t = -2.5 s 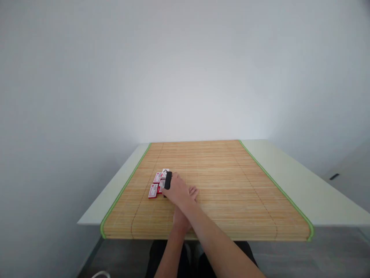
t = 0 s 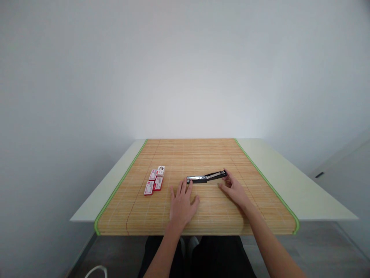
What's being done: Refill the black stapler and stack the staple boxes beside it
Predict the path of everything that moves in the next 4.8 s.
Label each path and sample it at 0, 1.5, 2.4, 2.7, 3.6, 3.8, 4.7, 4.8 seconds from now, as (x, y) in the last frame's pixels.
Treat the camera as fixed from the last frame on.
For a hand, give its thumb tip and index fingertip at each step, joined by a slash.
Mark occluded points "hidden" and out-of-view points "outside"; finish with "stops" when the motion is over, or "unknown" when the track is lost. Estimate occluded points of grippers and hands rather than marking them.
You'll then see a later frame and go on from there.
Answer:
red and white staple box: (158, 184) (197, 193) (199, 198) (203, 198) (192, 199) (197, 198) stops
silver strip of staples: hidden hidden hidden (193, 197) (191, 195) (200, 192) (203, 198) (201, 198)
left hand: (197, 197)/(195, 182) (192, 198)/(192, 191) (192, 204)/(190, 195) (188, 204)/(186, 196) (187, 204)/(186, 196) (187, 204)/(186, 196) (194, 205)/(192, 196) (194, 206)/(193, 196)
right hand: (221, 184)/(225, 171) (227, 191)/(228, 184) (207, 203)/(205, 195) (214, 202)/(211, 194) (194, 199)/(193, 197) (202, 196)/(200, 192) (207, 202)/(207, 200) (204, 202)/(205, 200)

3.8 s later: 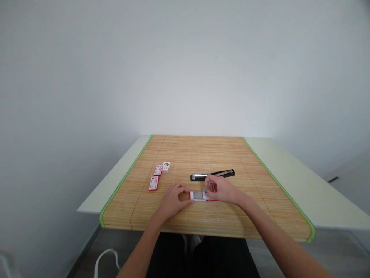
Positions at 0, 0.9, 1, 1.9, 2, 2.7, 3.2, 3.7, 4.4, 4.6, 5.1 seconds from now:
black stapler: (212, 175) (212, 175) (212, 175) (201, 178) (200, 179) (200, 180) (200, 179) (200, 179) (206, 179) (212, 178) (208, 179)
silver strip of staples: (206, 190) (209, 196) (207, 196) (200, 174) (200, 175) (200, 177) (199, 177) (199, 177) hidden hidden hidden
left hand: (193, 202)/(191, 193) (200, 203)/(198, 194) (200, 204)/(199, 194) (195, 182)/(195, 175) stops
right hand: (208, 194)/(206, 190) (213, 200)/(214, 198) (211, 201)/(211, 198) (206, 176)/(204, 172) (205, 176)/(203, 173) (205, 178)/(203, 175) (204, 179)/(203, 176) (204, 179)/(202, 175) (214, 178)/(210, 169) (232, 179)/(230, 170) (220, 176)/(216, 170)

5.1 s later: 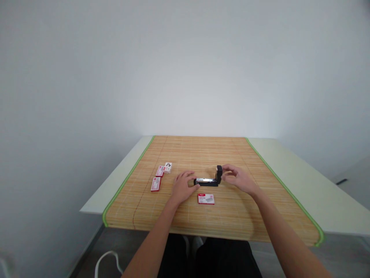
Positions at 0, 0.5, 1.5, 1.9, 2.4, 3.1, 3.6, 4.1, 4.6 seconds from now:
black stapler: (210, 180) (205, 180) (220, 192) (220, 192) (219, 193) stops
left hand: (199, 185)/(198, 179) (199, 186)/(199, 179) (201, 200)/(204, 187) (205, 208)/(201, 186) (210, 210)/(207, 184) (205, 211)/(201, 194) (214, 212)/(208, 195) (213, 212)/(208, 194) (213, 214)/(206, 189)
right hand: (223, 178)/(219, 171) (209, 184)/(204, 179) (222, 190)/(218, 185) (222, 190)/(217, 185) (221, 190)/(217, 186) (222, 190)/(216, 185) (217, 192)/(214, 189) (218, 192)/(214, 188) (229, 187)/(225, 189)

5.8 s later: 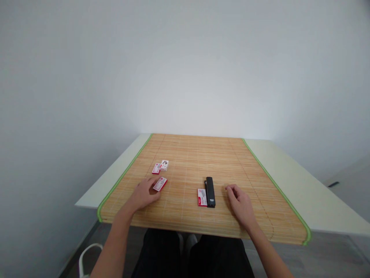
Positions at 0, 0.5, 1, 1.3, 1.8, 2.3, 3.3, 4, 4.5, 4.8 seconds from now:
red and white staple box: (160, 184) (194, 193) (202, 196) (202, 196) (203, 195) (203, 195) (203, 196) hidden hidden hidden
red and white staple box: (156, 168) (156, 168) (156, 168) (156, 168) (156, 168) (156, 168) (159, 180) (203, 194) stops
left hand: (158, 192)/(161, 176) (197, 203)/(193, 187) (206, 207)/(201, 189) (207, 208)/(203, 187) (205, 209)/(203, 186) (208, 211)/(204, 188) (165, 183)/(160, 175) (209, 209)/(208, 187) (211, 211)/(208, 184) (212, 212)/(207, 183)
right hand: (229, 188)/(226, 191) (229, 189)/(226, 192) (228, 190)/(226, 193) (228, 189)/(225, 193) (224, 192)/(223, 196) (218, 200)/(216, 197) (218, 199)/(216, 193) (218, 200)/(216, 193) (219, 200)/(215, 196) (218, 201)/(215, 197)

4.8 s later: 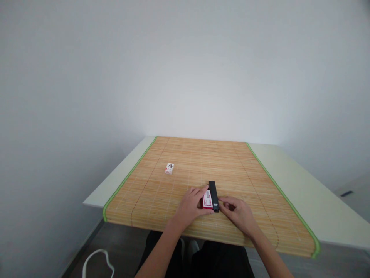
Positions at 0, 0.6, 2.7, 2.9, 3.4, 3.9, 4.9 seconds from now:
black stapler: (214, 196) (214, 196) (214, 196) (214, 196) (214, 196) (214, 196) (236, 195)
red and white staple box: (207, 199) (206, 199) (208, 201) (208, 201) (208, 200) (209, 200) (231, 198)
small white staple box with black picture: (169, 168) (169, 168) (206, 186) (206, 185) (206, 185) (205, 185) (225, 184)
left hand: (215, 217)/(210, 187) (207, 215)/(205, 188) (215, 189)/(212, 180) (210, 185)/(208, 180) (203, 189)/(201, 181) (203, 190)/(201, 182) (225, 188)/(231, 186)
right hand: (221, 205)/(218, 201) (222, 211)/(218, 202) (213, 213)/(216, 194) (213, 213)/(215, 197) (211, 212)/(215, 199) (210, 210)/(215, 201) (229, 206)/(236, 190)

